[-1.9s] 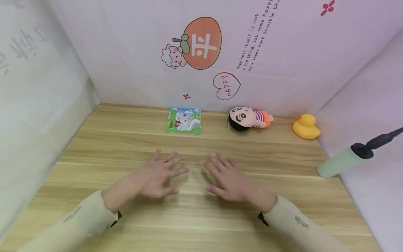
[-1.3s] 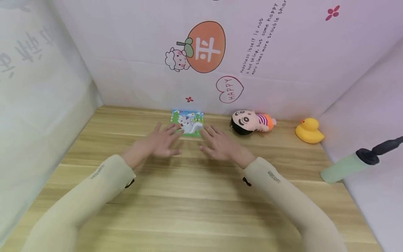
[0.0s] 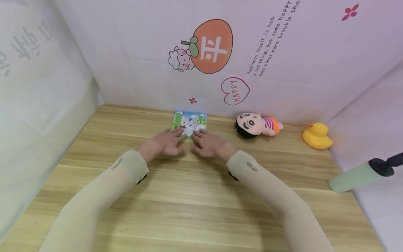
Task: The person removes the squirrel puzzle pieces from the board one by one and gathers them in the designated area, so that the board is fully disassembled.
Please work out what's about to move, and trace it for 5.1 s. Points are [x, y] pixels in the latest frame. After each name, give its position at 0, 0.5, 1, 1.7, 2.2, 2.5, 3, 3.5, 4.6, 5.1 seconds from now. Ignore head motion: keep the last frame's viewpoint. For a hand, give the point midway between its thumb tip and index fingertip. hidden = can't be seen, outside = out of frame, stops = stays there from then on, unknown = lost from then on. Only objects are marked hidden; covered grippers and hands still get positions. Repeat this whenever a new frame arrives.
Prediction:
squirrel puzzle board: [190, 125] [191, 131] [195, 140] [195, 160] [195, 171] stops
puzzle piece with small trees and sun: [201, 119] [201, 119] [201, 119] [201, 119] [201, 119] [201, 119] [201, 119] [201, 119] [216, 164] [217, 164]
right hand: [195, 141] [197, 147] [200, 161] [204, 187] [205, 198] [207, 181] [209, 161] stops

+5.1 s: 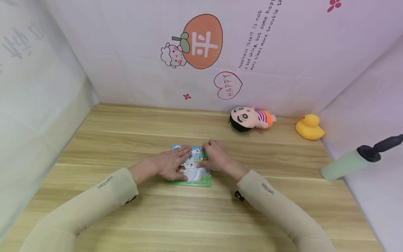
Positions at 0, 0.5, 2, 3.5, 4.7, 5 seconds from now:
puzzle piece with small trees and sun: [202, 152] [203, 151] [202, 151] [268, 160] stops
right hand: [204, 158] [205, 157] [206, 152] [271, 156] [274, 156] [271, 150]

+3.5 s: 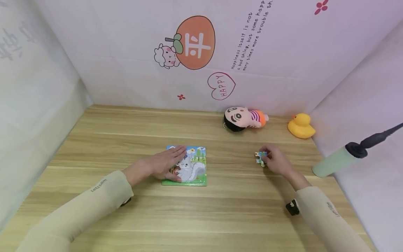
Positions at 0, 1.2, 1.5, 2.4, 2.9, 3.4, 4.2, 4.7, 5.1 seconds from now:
right hand: [265, 155] [267, 155] [264, 149] [194, 157] [193, 159] [193, 159] [192, 158] [192, 157] [195, 154]

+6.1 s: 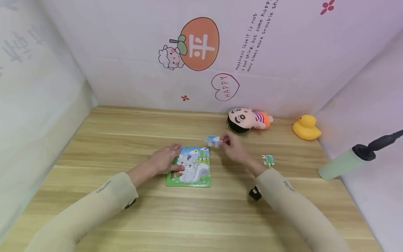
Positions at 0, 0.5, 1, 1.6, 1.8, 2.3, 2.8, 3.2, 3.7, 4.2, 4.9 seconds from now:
blue sky puzzle piece: [213, 141] [241, 155] [244, 159] stops
right hand: [224, 143] [252, 154] [255, 159] [253, 159] [253, 158] [228, 150] [187, 160] [183, 163] stops

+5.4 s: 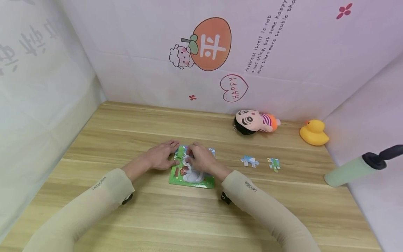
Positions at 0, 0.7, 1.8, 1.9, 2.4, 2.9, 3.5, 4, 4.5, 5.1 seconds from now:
puzzle piece with green pine tree: [180, 153] [181, 152] [224, 157] [223, 158] [221, 159] [220, 158] [222, 157] stops
right hand: [190, 158] [191, 155] [232, 160] [232, 161] [229, 161] [226, 159] [210, 169] stops

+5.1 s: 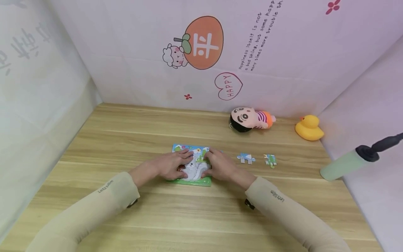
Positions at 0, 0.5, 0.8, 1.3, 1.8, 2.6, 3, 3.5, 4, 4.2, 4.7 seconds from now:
green and white puzzle piece: [201, 162] [202, 161] [202, 162] [201, 162] [204, 161] [265, 175] [272, 178] stops
right hand: [206, 168] [206, 167] [206, 168] [207, 165] [212, 160] [272, 171] [282, 176] [281, 175] [270, 166] [246, 161] [197, 157]

